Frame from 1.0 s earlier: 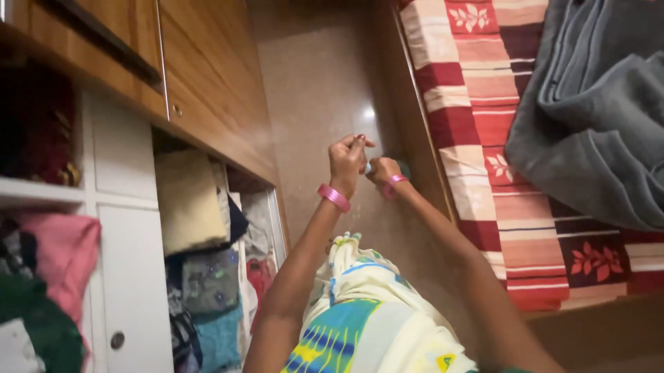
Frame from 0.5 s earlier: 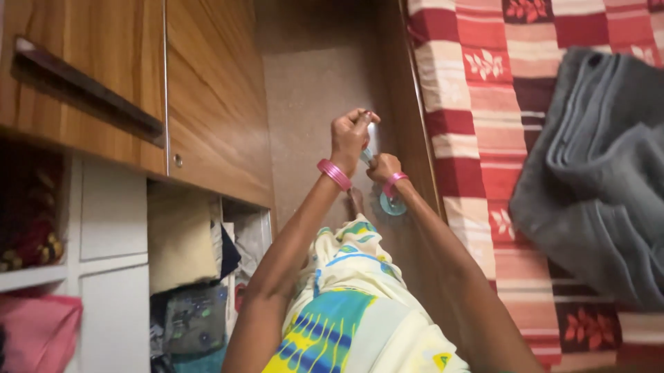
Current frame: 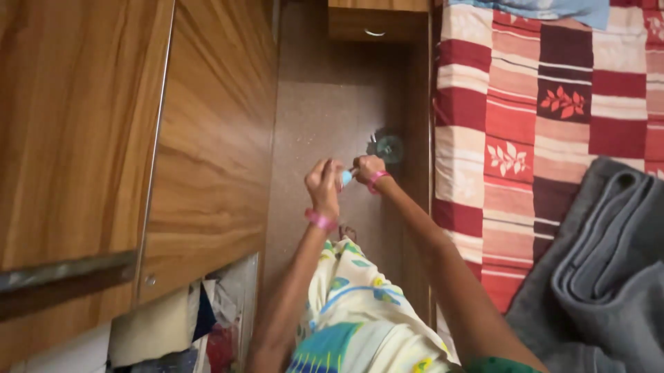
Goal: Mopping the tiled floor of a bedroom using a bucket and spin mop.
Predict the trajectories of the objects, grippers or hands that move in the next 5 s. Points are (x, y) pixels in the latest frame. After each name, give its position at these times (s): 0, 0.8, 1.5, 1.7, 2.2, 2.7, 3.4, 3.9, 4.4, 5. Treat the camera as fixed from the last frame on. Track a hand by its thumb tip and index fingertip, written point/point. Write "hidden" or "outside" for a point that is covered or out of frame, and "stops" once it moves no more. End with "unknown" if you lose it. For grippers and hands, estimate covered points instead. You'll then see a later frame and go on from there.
spin mop with blue head and grips: (363, 165) (378, 139) (375, 70) (366, 67) (325, 68) (306, 56) (301, 148) (273, 194) (282, 102) (313, 88)
left hand: (335, 160)/(343, 168) (369, 197)/(352, 180) (366, 130)/(364, 122) (356, 131)/(354, 132) (326, 134)/(327, 132) (324, 121)/(323, 120) (323, 215)/(318, 208) (279, 258)/(263, 247) (277, 165)/(273, 153) (304, 147)/(297, 130)
right hand: (355, 167)/(357, 165) (375, 160)/(370, 167) (370, 99)/(367, 103) (359, 97)/(356, 101) (325, 99)/(323, 105) (310, 87)/(310, 95) (304, 173)/(308, 180) (280, 221)/(274, 214) (281, 146)/(283, 137) (312, 134)/(315, 126)

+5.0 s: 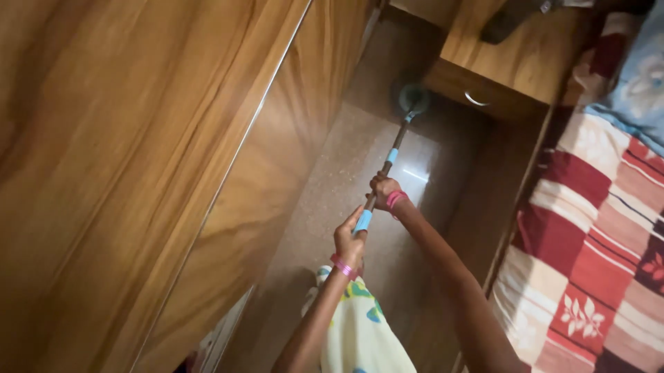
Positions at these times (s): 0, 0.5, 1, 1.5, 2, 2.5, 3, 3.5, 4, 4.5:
spin mop with blue head and grips: (392, 156) (309, 304) (283, 318) (359, 192) (422, 186) (347, 310) outside (297, 313) (382, 292) outside
left hand: (362, 229)/(361, 206) outside outside (339, 262)/(341, 263) (397, 248)/(400, 250) outside outside outside (335, 356)/(338, 359) outside
right hand: (368, 197)/(374, 190) (289, 323)/(293, 314) (278, 330)/(278, 324) (340, 227)/(348, 220) (393, 220)/(404, 214) (320, 319)/(333, 313) outside (283, 330)/(292, 323) (351, 306)/(364, 302) outside

